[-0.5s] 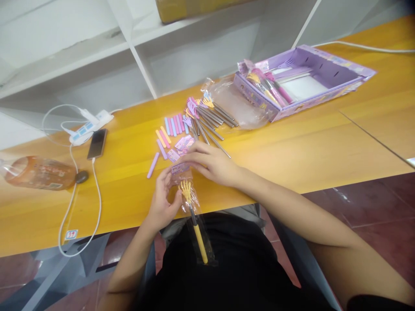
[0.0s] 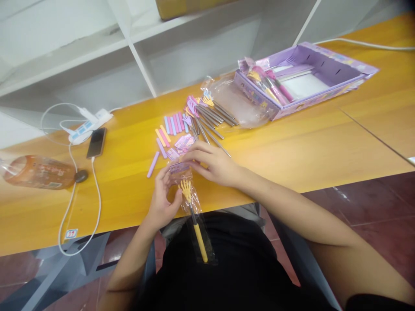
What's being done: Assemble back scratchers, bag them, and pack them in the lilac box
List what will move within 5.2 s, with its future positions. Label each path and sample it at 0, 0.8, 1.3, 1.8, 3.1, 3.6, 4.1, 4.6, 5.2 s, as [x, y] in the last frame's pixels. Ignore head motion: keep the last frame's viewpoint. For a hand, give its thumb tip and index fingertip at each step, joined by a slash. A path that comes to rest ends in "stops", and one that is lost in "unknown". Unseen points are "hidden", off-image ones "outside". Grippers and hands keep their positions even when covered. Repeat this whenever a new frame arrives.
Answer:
yellow back scratcher in clear bag: [193, 215] [192, 213] [192, 213] [193, 213] [194, 214] [195, 215] [192, 220] [196, 221] [182, 197]
left hand: [182, 190]/[172, 166] [183, 191]/[169, 166] [183, 191]/[169, 165] [186, 192]/[169, 169] [185, 193]/[179, 174] [181, 190]/[181, 177] [176, 184]/[173, 180] [182, 188]/[181, 181] [165, 181]/[154, 173]
right hand: [189, 163]/[180, 163] [190, 169]/[178, 169] [190, 168]/[177, 161] [183, 174]/[180, 172] [183, 173]/[185, 174] [183, 178]/[190, 175] [182, 185]/[187, 184] [192, 184]/[197, 183] [188, 213]/[194, 206]

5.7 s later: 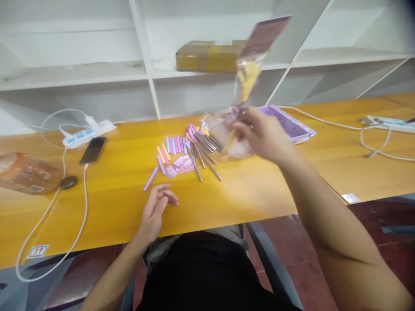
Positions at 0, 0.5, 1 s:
yellow back scratcher in clear bag: [243, 99] [247, 119] [250, 128]
left hand: [166, 195]/[170, 187] [173, 201]/[175, 193] [183, 210]/[190, 211]

